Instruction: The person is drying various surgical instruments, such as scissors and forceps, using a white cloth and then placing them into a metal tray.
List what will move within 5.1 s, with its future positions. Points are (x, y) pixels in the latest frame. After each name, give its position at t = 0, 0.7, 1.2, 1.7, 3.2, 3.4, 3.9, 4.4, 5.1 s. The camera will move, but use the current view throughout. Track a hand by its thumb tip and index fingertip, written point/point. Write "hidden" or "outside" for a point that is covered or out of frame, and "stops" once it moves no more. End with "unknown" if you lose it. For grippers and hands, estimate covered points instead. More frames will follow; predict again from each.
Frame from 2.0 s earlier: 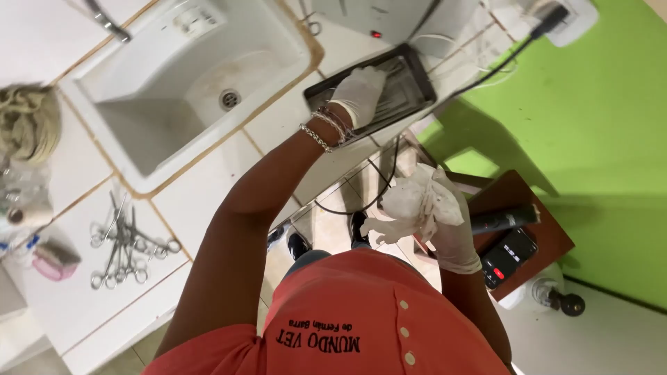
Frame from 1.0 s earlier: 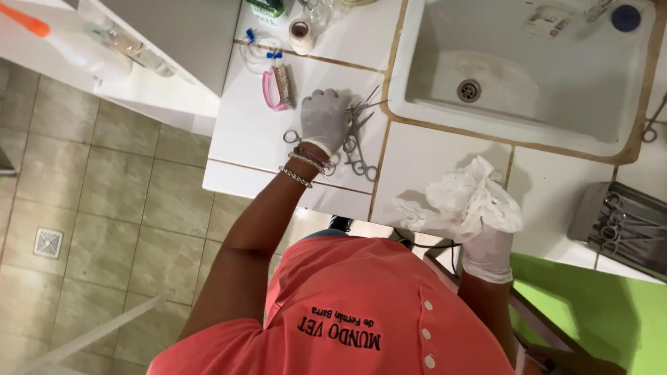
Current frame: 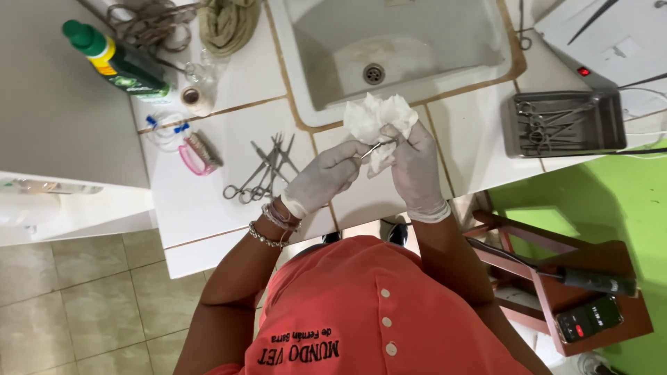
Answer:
white cloth: (377, 121) (455, 153) (488, 145) (491, 89) (546, 116) (449, 131) (489, 124) (517, 162) (555, 183)
slender steel forceps: (371, 150) (444, 111) (454, 157) (466, 107) (432, 83) (471, 108) (502, 109) (549, 119) (582, 163)
left hand: (353, 168)/(374, 157) (432, 160)/(436, 121) (437, 166)/(414, 164) (458, 142)/(446, 151) (428, 136)/(432, 130) (448, 161)/(446, 158) (471, 171)/(462, 188) (501, 186)/(473, 175) (608, 165)/(610, 165)
right hand: (385, 130)/(384, 126) (442, 130)/(445, 141) (485, 130)/(499, 136) (493, 112)/(505, 96) (521, 121)/(516, 115) (463, 116)/(462, 126) (491, 136)/(493, 122) (521, 158)/(535, 143) (559, 182)/(550, 178)

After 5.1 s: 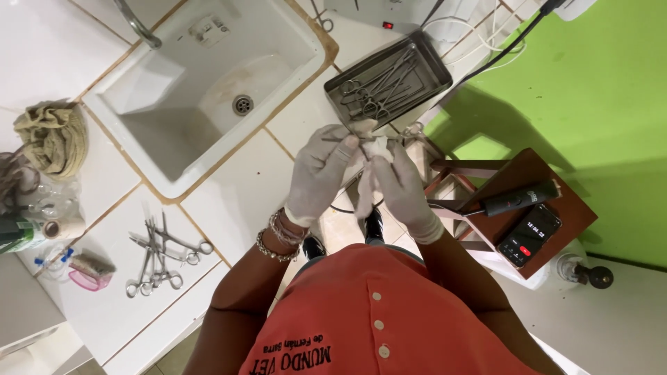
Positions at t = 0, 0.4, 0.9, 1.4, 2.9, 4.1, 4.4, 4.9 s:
white cloth: (372, 158) (398, 141) (391, 151) (411, 172) (203, 247) (208, 149) (178, 197) (207, 133)
slender steel forceps: (367, 139) (405, 137) (355, 110) (398, 74) hidden hidden hidden hidden
steel locking forceps: hidden hidden hidden hidden (164, 255) (166, 218) (199, 218) (179, 228)
left hand: (363, 141)/(372, 138) (402, 144)/(403, 134) (343, 93)/(363, 104) (393, 88)/(406, 71) (168, 261)/(165, 265) (171, 239)/(184, 233) (214, 227)/(227, 224) (173, 252)/(180, 219)
right hand: (372, 158)/(369, 155) (408, 148)/(408, 134) (400, 169)/(393, 151) (415, 179)/(413, 160) (208, 250)/(201, 240) (210, 136)/(220, 137) (180, 167)/(184, 161) (230, 133)/(213, 127)

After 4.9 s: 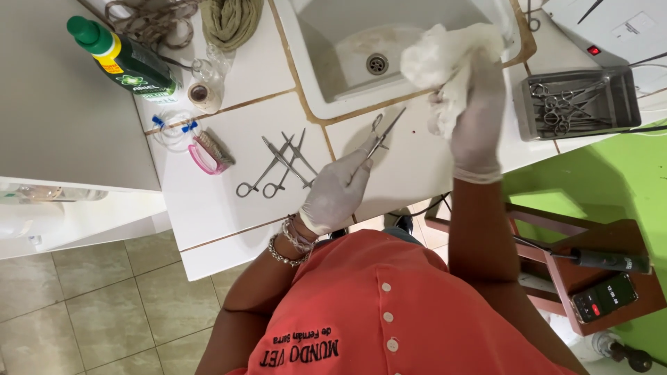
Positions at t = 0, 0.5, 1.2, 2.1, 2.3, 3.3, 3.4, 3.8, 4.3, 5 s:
white cloth: (448, 65) (479, 69) (398, 138) (387, 160) (391, 166) (474, 128) (449, 143) (463, 155) (595, 193) (609, 237)
steel locking forceps: (377, 144) (358, 126) (385, 148) (387, 135) (380, 133) (389, 84) (431, 100) (509, 122) outside (610, 172)
left hand: (366, 164)/(375, 136) (349, 150)/(346, 138) (364, 156)/(367, 112) (366, 164)/(362, 186) (362, 166)/(357, 186) (380, 148)/(393, 163) (399, 160)/(406, 169) (459, 174)/(458, 185) (562, 218)/(566, 202) (647, 182)/outside
right hand: (488, 73)/(451, 62) (473, 86)/(483, 66) (394, 146)/(406, 134) (391, 138)/(415, 144) (394, 144)/(415, 144) (473, 125)/(454, 120) (457, 137)/(429, 138) (469, 151)/(464, 161) (622, 178)/(610, 184) (615, 196)/(593, 209)

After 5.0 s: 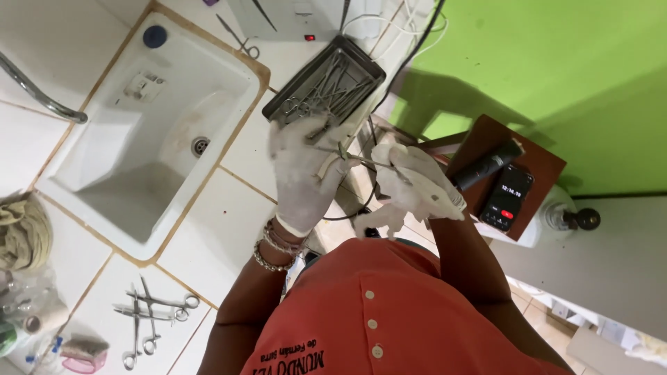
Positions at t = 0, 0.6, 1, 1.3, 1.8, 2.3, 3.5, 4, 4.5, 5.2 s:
white cloth: (409, 193) (378, 183) (385, 181) (385, 185) (286, 188) (234, 242) (161, 277) (131, 282) (164, 231) (135, 319)
steel locking forceps: (349, 156) (328, 156) (315, 99) (323, 87) hidden hidden hidden hidden hidden hidden
steel surgical scissors: (150, 312) (150, 312) (150, 312) (150, 312) (150, 312) (152, 307) (100, 325) (78, 340) (65, 364) (84, 349)
left hand: (358, 161)/(348, 129) (321, 135)/(335, 141) (319, 104)/(315, 104) (324, 109)/(312, 85) (213, 230)/(194, 228) (175, 297)/(178, 305) (152, 315)/(152, 309) (118, 330)/(108, 322) (119, 343)/(109, 335) (130, 337)/(144, 324)
right hand: (385, 159)/(385, 176) (350, 157)/(352, 178) (365, 157)/(362, 175) (370, 154)/(373, 170) (285, 186)/(287, 200) (223, 221)/(214, 226) (140, 270)/(167, 256) (122, 294)/(129, 286) (154, 254)/(169, 247) (111, 324)/(141, 310)

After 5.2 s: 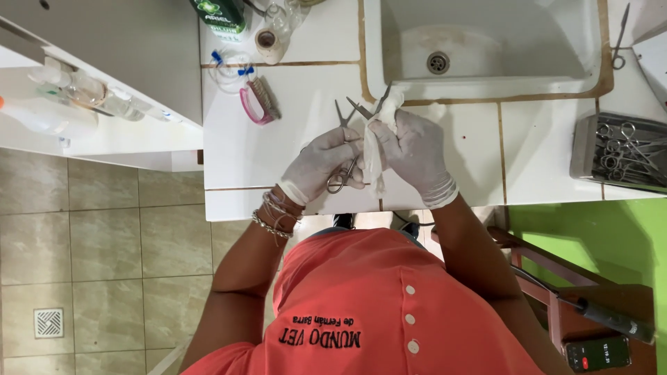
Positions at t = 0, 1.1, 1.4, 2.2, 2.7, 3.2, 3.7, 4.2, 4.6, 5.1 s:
white cloth: (379, 135) (404, 97) (401, 102) (487, 80) (375, 84) (327, 115) (328, 159) (380, 146) (404, 121) (489, 80)
steel surgical scissors: (369, 119) (354, 117) (352, 144) (327, 134) (314, 169) (242, 273) (298, 187) (355, 161) (384, 128) (413, 147)
left hand: (362, 143)/(364, 144) (352, 138)/(358, 116) (362, 153)/(373, 149) (323, 120)/(350, 139) (338, 156)/(353, 164) (247, 231)/(271, 215) (299, 191)/(318, 204) (304, 191)/(316, 143) (390, 150)/(396, 169) (410, 159)/(404, 190)
right hand: (370, 120)/(383, 135) (412, 86)/(411, 95) (398, 96)/(406, 101) (431, 89)/(425, 87) (367, 77)/(364, 85) (367, 105)/(336, 148) (315, 146)/(325, 146) (360, 124)/(387, 125) (405, 100)/(422, 105) (453, 108)/(448, 113)

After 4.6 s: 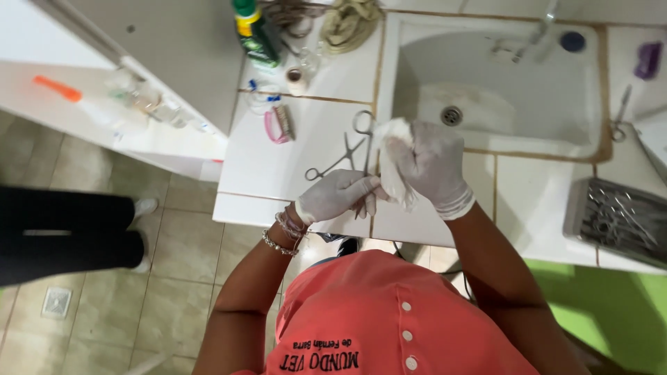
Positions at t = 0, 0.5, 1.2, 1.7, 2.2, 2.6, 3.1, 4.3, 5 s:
white cloth: (394, 156) (475, 132) (557, 204) (602, 214) outside (573, 240) (598, 237) outside outside
steel surgical scissors: (368, 156) (383, 178) (443, 213) (530, 230) (558, 223) (547, 228) (570, 211) outside (603, 176)
left hand: (380, 180)/(384, 199) (395, 190)/(387, 218) (452, 227)/(426, 253) (546, 244)/(512, 260) (576, 235)/(561, 260) (570, 244)/(546, 269) (583, 204)/(594, 187) (622, 245)/(603, 255) (577, 211)/(578, 206)
right hand: (395, 138)/(412, 145) (442, 152)/(438, 156) (538, 194)/(564, 183) (589, 227)/(597, 208) (608, 246)/(611, 237) (571, 229)/(559, 230) (569, 234)/(554, 237) outside outside

